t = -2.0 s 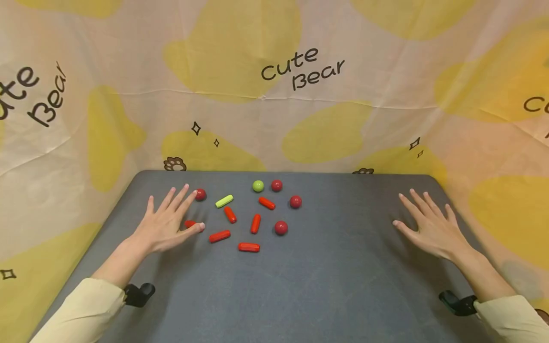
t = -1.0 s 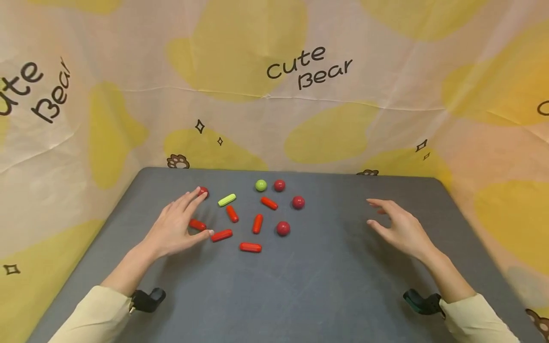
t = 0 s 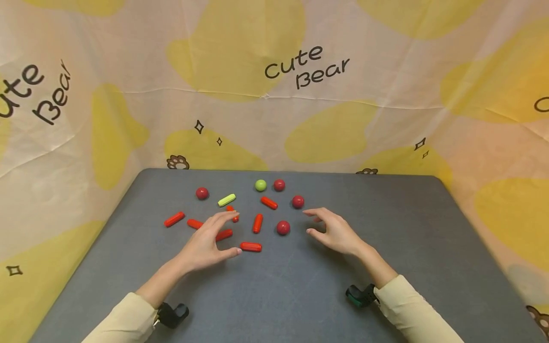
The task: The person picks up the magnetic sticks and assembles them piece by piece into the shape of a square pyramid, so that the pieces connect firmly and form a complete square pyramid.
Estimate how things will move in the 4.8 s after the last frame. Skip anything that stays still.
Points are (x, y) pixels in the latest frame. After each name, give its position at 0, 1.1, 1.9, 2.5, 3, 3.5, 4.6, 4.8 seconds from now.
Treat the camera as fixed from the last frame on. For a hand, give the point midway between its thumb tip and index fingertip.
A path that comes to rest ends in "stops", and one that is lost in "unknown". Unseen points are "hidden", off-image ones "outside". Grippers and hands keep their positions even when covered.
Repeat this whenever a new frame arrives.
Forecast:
red magnetic stick: (250, 247) (250, 247) (254, 247) (274, 238) (285, 232) (291, 234) (297, 234) (298, 234)
red magnetic ball: (283, 228) (284, 228) (289, 227) (302, 230) (309, 233) (307, 233) (314, 233) (315, 232)
left hand: (236, 233) (253, 249) (256, 249) (276, 239) (287, 232) (291, 234) (294, 211) (296, 204)
right hand: (302, 223) (277, 228) (283, 228) (296, 230) (302, 233) (302, 233) (308, 233) (308, 233)

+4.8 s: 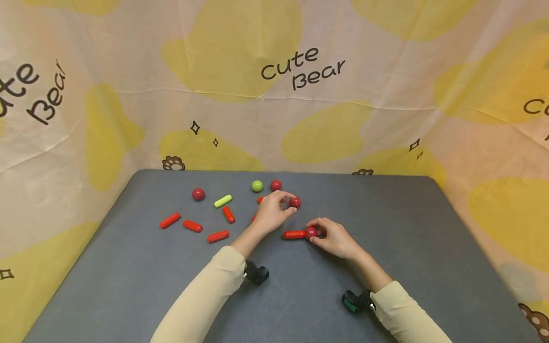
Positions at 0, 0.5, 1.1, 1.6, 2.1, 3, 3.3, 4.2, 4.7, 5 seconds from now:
red magnetic ball: (311, 232) (312, 232) (312, 233) (312, 233) (312, 232) (310, 231) (308, 235) (307, 249) (308, 251) (310, 253)
red magnetic ball: (295, 203) (295, 203) (296, 206) (293, 211) (280, 221) (276, 230) (277, 226) (286, 222) (291, 222) (296, 222)
left hand: (292, 204) (297, 200) (297, 207) (296, 210) (281, 223) (279, 232) (276, 227) (284, 222) (274, 215) (261, 212)
right hand: (305, 234) (306, 234) (306, 234) (306, 234) (306, 233) (304, 232) (303, 234) (290, 235) (293, 234) (297, 235)

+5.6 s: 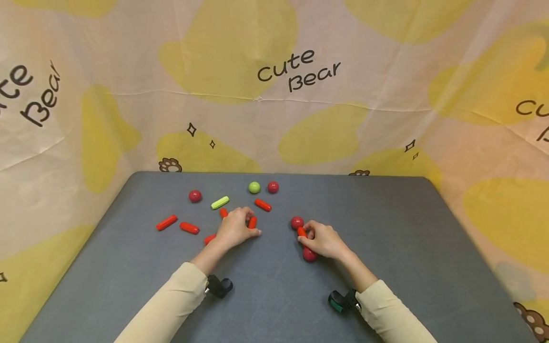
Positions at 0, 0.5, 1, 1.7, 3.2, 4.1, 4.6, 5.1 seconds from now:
red magnetic stick: (252, 224) (254, 225) (263, 221) (280, 222) (285, 223) stops
left hand: (254, 224) (251, 225) (260, 221) (277, 222) (282, 219) (277, 184) (277, 186) (281, 190)
right hand: (298, 236) (300, 236) (300, 238) (299, 237) (294, 221) stops

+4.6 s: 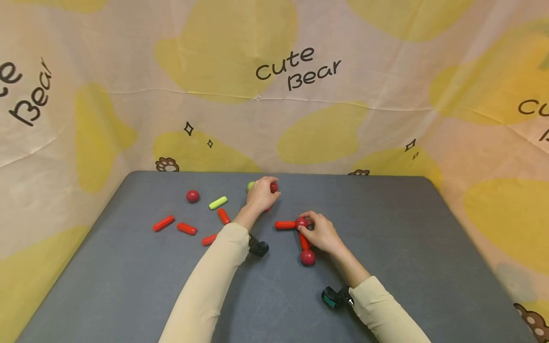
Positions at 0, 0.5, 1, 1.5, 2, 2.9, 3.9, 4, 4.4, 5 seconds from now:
red magnetic stick: (305, 241) (305, 242) (305, 242) (304, 242) (304, 242) (304, 243) (301, 248) (300, 248) (297, 248) (287, 249)
red magnetic ball: (308, 258) (308, 258) (308, 258) (308, 258) (307, 258) (306, 260) (294, 262) (293, 262) (284, 258) (269, 250)
red magnetic ball: (302, 224) (302, 223) (302, 224) (302, 224) (301, 223) (304, 225) (308, 233) (309, 233) (310, 233) (303, 248)
red magnetic stick: (286, 226) (285, 225) (286, 226) (285, 225) (285, 225) (287, 226) (293, 226) (293, 226) (294, 226) (299, 229)
red magnetic ball: (273, 188) (278, 192) (282, 197) (271, 207) (265, 221) (270, 225) (277, 219) (278, 219) (283, 217) (295, 216)
left hand: (276, 186) (280, 190) (283, 197) (272, 208) (266, 221) (270, 225) (294, 262) (293, 262) (285, 259) (270, 251)
right hand: (297, 224) (296, 223) (296, 224) (296, 224) (297, 224) (299, 226) (302, 233) (303, 234) (302, 231) (295, 231)

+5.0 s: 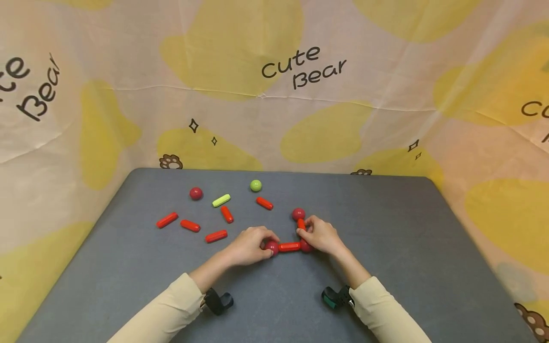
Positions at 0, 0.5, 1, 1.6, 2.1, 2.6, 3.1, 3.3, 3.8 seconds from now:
red magnetic stick: (264, 203) (264, 203) (264, 203) (266, 204) (268, 205) (270, 209) (279, 214) (281, 215) (285, 217)
left hand: (273, 248) (270, 238) (265, 204) (268, 202) (265, 205) (268, 209) (277, 215) (280, 215) (283, 217)

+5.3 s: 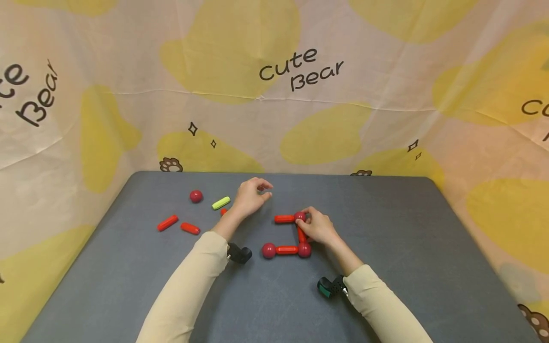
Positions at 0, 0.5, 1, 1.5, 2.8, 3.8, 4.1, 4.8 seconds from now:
green magnetic ball: hidden (256, 187) (257, 193) (261, 198) (268, 220) stops
left hand: (268, 192) (260, 185) (258, 192) (263, 197) (269, 220) (241, 217) (225, 228) (219, 239)

